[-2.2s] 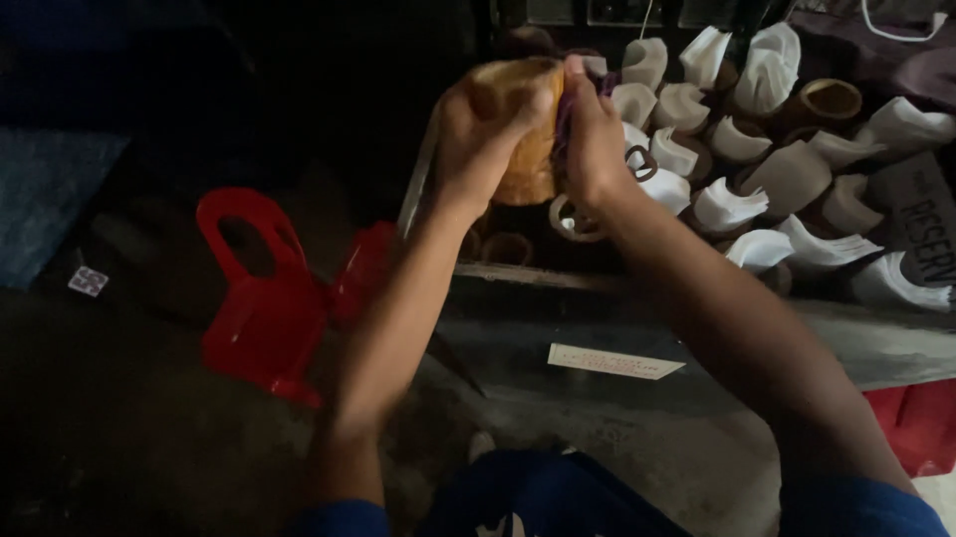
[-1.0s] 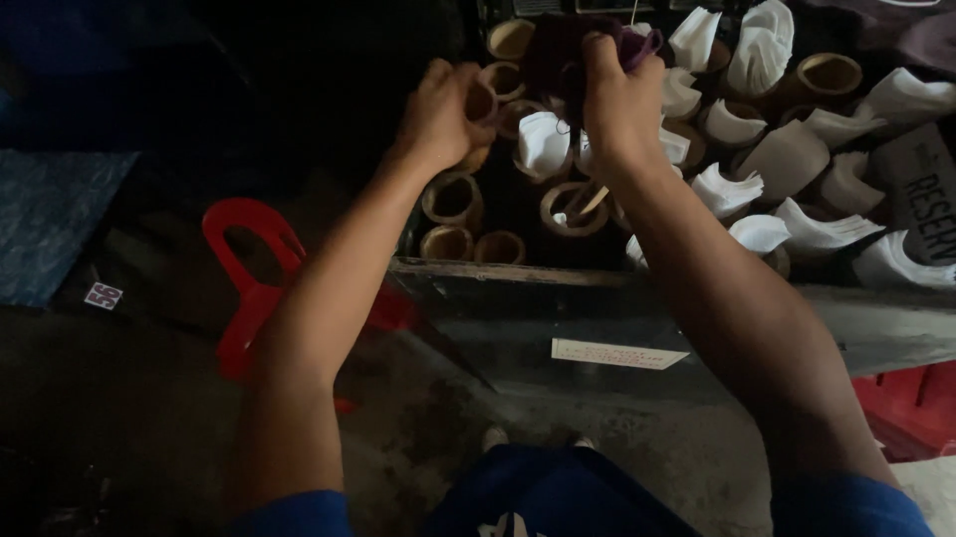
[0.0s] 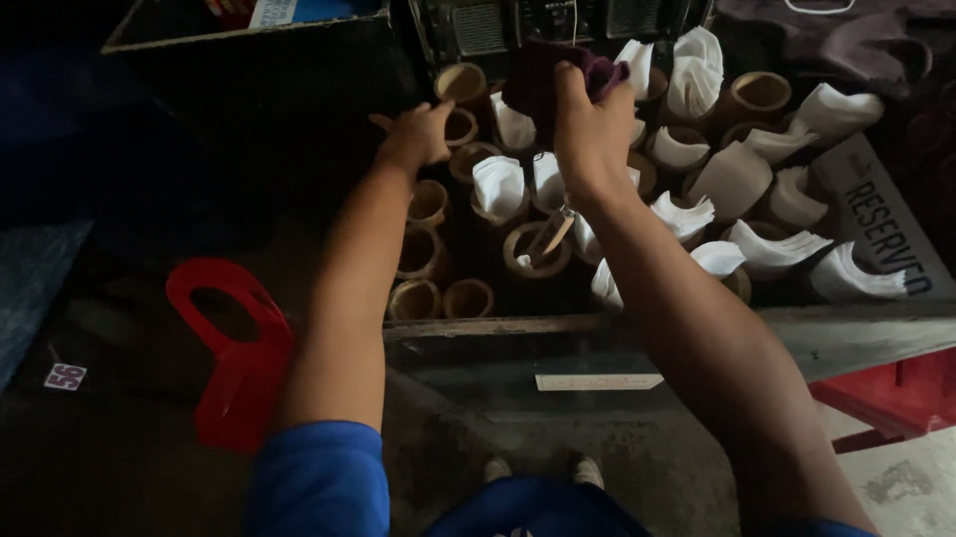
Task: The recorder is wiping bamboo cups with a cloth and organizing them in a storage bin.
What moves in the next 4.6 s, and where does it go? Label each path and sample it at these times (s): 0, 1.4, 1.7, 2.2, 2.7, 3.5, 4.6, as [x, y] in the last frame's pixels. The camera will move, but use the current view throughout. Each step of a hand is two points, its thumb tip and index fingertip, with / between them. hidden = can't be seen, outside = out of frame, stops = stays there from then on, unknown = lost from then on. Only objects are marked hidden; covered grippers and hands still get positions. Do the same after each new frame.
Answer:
purple cloth: [556, 78] [500, 100] [475, 97] [463, 88] [497, 93] [455, 92] [508, 89]
tan bamboo cup: [457, 128] [453, 146] [443, 144] [434, 136] [451, 138] [397, 132] [387, 57]
left hand: [452, 155]/[446, 95] [450, 94]/[430, 91] [439, 98]/[416, 92] [406, 95]/[439, 87] [407, 108]/[439, 109] [404, 126]/[426, 84] [407, 45]/outside
right hand: [570, 66]/[576, 86] [500, 79]/[495, 109] [478, 79]/[473, 49] [430, 122]/[476, 48] [494, 76]/[480, 100] [422, 115]/[458, 45] [508, 73]/[501, 82]

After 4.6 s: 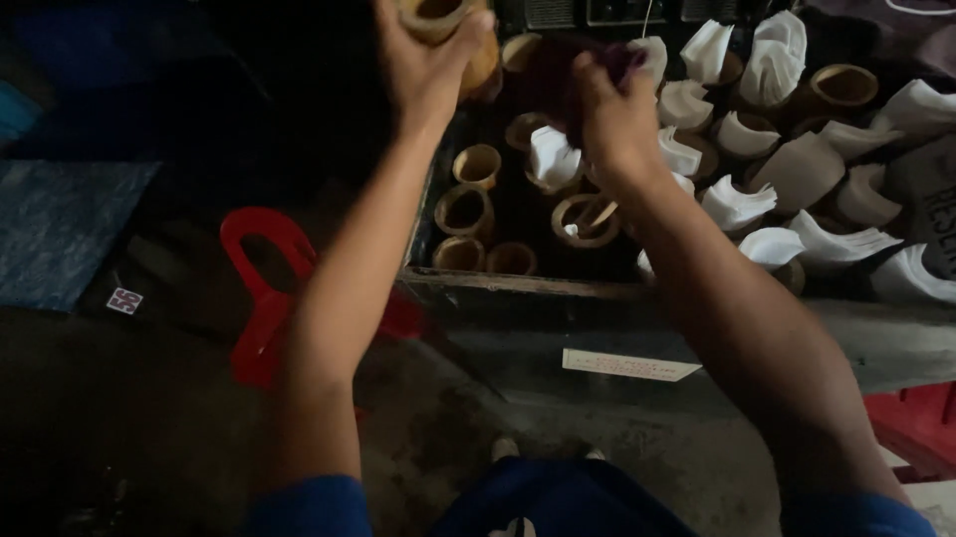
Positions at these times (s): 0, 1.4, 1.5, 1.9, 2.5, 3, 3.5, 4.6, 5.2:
purple cloth: [575, 78] [623, 57] [623, 55] [618, 42] [481, 57] [504, 39] [533, 47] [544, 51] [529, 19]
tan bamboo cup: [454, 37] [483, 129] [483, 129] [483, 129] hidden hidden hidden hidden hidden
glossy orange bamboo cup: [521, 57] [524, 77] [527, 75] [507, 32] [469, 88] [475, 85] [488, 77] [483, 77] [494, 93]
left hand: [477, 26]/outside [525, 100]/[510, 43] [536, 96]/[511, 48] [507, 17]/outside [489, 38]/[466, 39] [473, 48]/[445, 41] [473, 41]/[495, 28] [430, 34]/[480, 46] [459, 40]/[467, 43]
right hand: [577, 61]/[568, 70] [624, 51]/[634, 58] [620, 49]/[624, 57] [600, 37]/[598, 61] [497, 102]/[490, 41] [503, 57]/outside [486, 66]/[513, 34] [524, 28]/[504, 44] [541, 22]/[526, 42]

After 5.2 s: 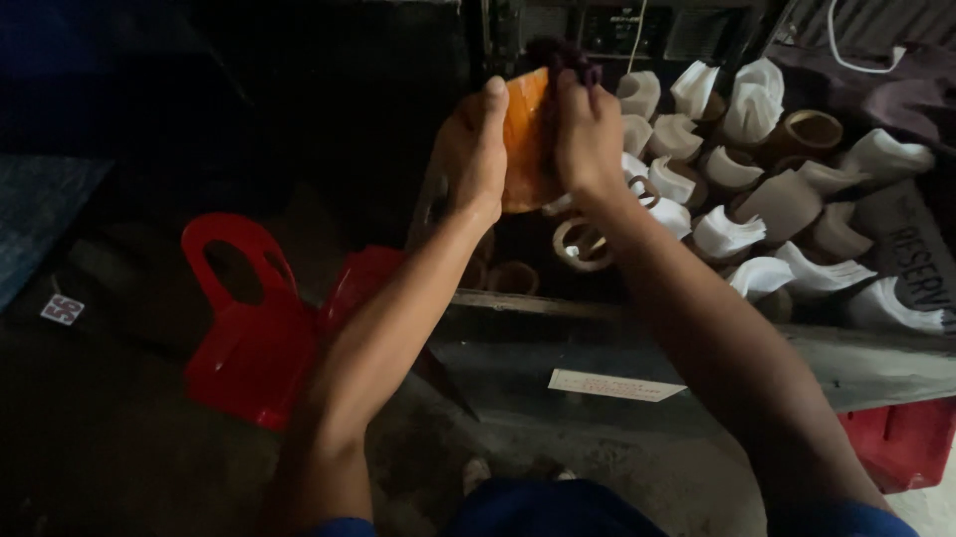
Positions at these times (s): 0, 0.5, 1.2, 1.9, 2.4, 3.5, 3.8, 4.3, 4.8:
purple cloth: [559, 75] [574, 95] [573, 135] [527, 94] [547, 109] [573, 106] [563, 145] [559, 123] [629, 88]
glossy orange bamboo cup: [523, 142] [524, 150] [533, 150] [505, 148] [499, 138] [522, 158] [519, 143] [455, 95] [506, 72]
left hand: [493, 89]/[489, 89] [469, 95]/[493, 96] [530, 119]/[517, 99] [488, 96]/[494, 98] [483, 100]/[489, 101] [526, 122]/[476, 73] [505, 124]/[466, 57] [450, 73]/[374, 30] [531, 52]/[506, 7]
right hand: [572, 79]/[552, 95] [562, 89]/[538, 96] [580, 85]/[549, 113] [527, 129]/[536, 61] [509, 122]/[548, 70] [565, 99]/[549, 105] [559, 99]/[529, 99] [576, 109]/[567, 125] [628, 92]/[631, 105]

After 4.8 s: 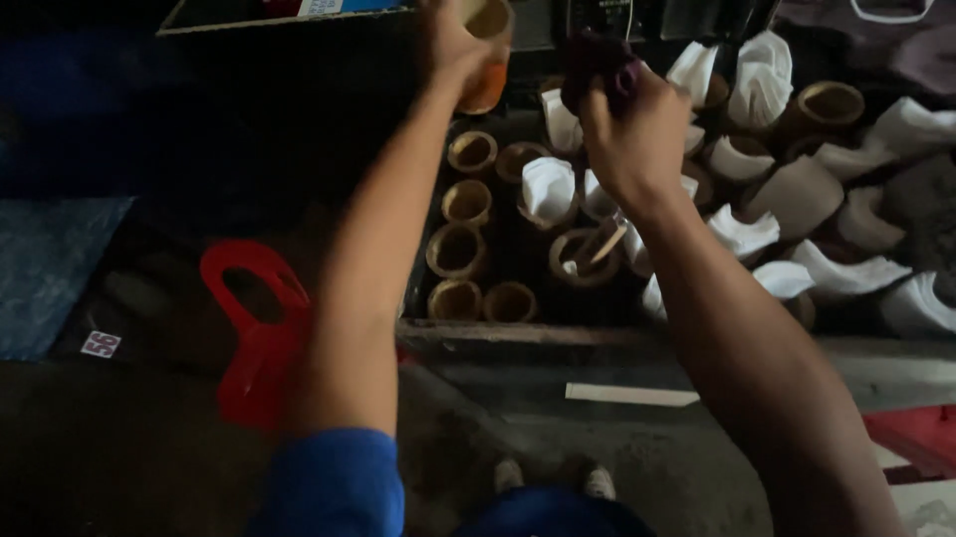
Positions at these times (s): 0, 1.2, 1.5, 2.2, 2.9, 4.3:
purple cloth: [597, 72] [592, 63] [607, 71] [555, 57] [503, 88] [489, 87]
glossy orange bamboo cup: [482, 57] [468, 95] stops
brown bamboo cup: [520, 163] [520, 163] [527, 157] [498, 111] [470, 134] [469, 154]
left hand: [510, 29]/outside [494, 201]/[549, 156] [505, 190]/[536, 133] [519, 67]/[479, 52] [484, 85]/[476, 70] [455, 89]/[475, 80]
right hand: [596, 77]/[602, 89] [583, 81]/[602, 77] [596, 77]/[605, 71] [539, 89]/[552, 46] [511, 131]/[514, 76] [474, 125]/[484, 69]

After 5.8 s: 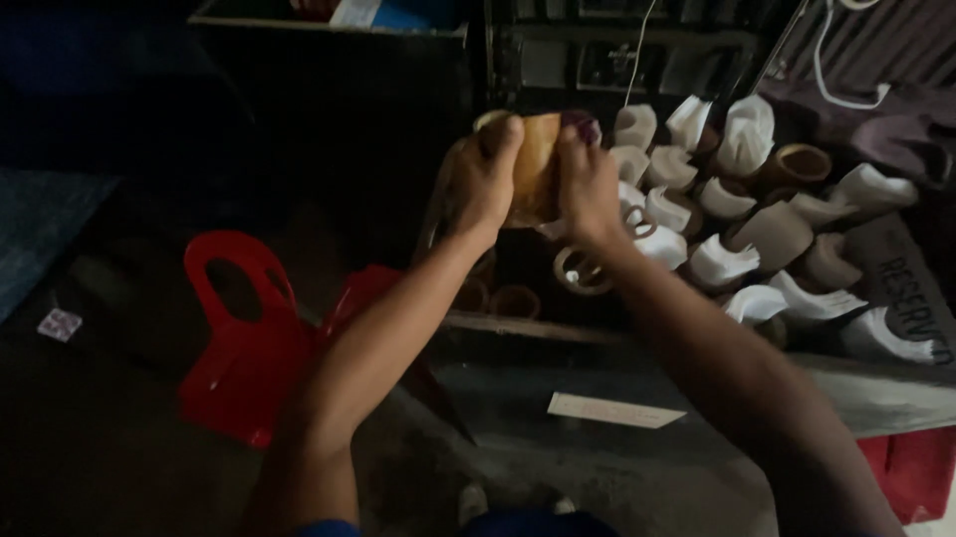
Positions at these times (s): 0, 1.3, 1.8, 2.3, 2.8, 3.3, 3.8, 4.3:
purple cloth: [578, 131] [514, 153] [529, 132] [555, 136] [513, 147] [628, 157] [642, 106] [667, 132]
brown bamboo cup: [532, 169] [488, 178] [500, 172] [521, 173] [492, 173] [519, 149] [548, 198] [535, 118]
left hand: [516, 127]/[509, 146] [482, 119]/[511, 121] [491, 118]/[513, 127] [502, 130]/[508, 137] [473, 110]/[520, 112] [517, 122]/[494, 109] [549, 229]/[540, 143] [547, 122]/[520, 64]
right hand: [569, 133]/[555, 156] [536, 181]/[523, 143] [523, 170]/[540, 116] [539, 151]/[545, 133] [524, 184]/[526, 124] [629, 161]/[632, 137] [666, 108]/[676, 100] [687, 124]/[692, 134]

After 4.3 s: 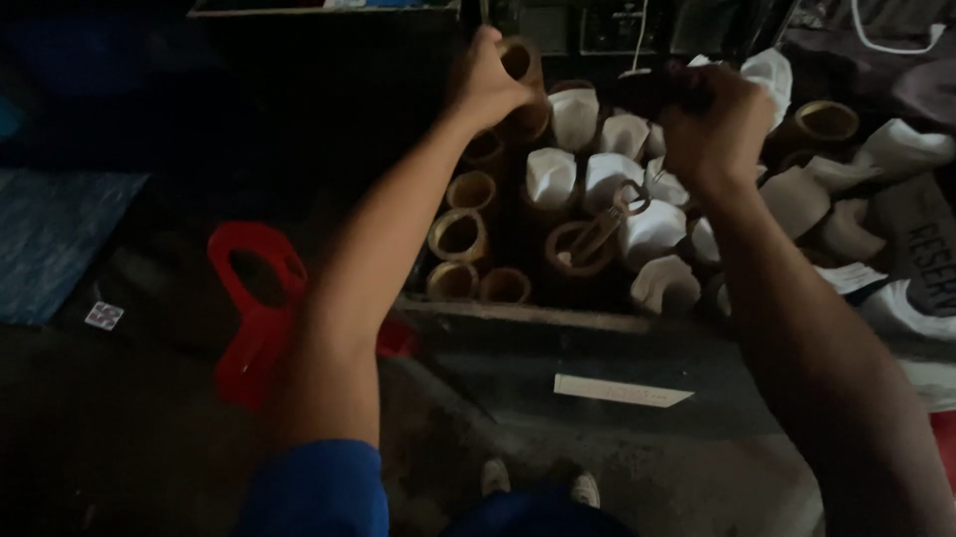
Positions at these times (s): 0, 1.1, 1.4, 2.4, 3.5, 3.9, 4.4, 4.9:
purple cloth: [654, 92] [648, 105] [646, 108] [640, 126] [636, 134] [634, 131] [634, 119] [676, 82]
brown bamboo cup: [521, 87] [545, 75] [543, 60] [531, 119] [527, 152] [533, 167] hidden hidden
bamboo cup with white napkins: [551, 182] [551, 182] [551, 182] [551, 182] [551, 182] [551, 182] [550, 189] [504, 180]
left hand: [535, 90]/[501, 28] [558, 84]/[526, 26] [557, 63]/[521, 6] [545, 135]/[520, 47] [536, 175]/[527, 106] [535, 193]/[541, 149] [521, 227]/[566, 184] [499, 184]/[510, 103]
right hand: [675, 82]/[683, 92] [658, 112]/[663, 87] [659, 118]/[660, 90] [656, 113]/[652, 106] [651, 120]/[647, 106] [653, 118]/[636, 106] [660, 109]/[641, 99] [697, 78]/[695, 52]

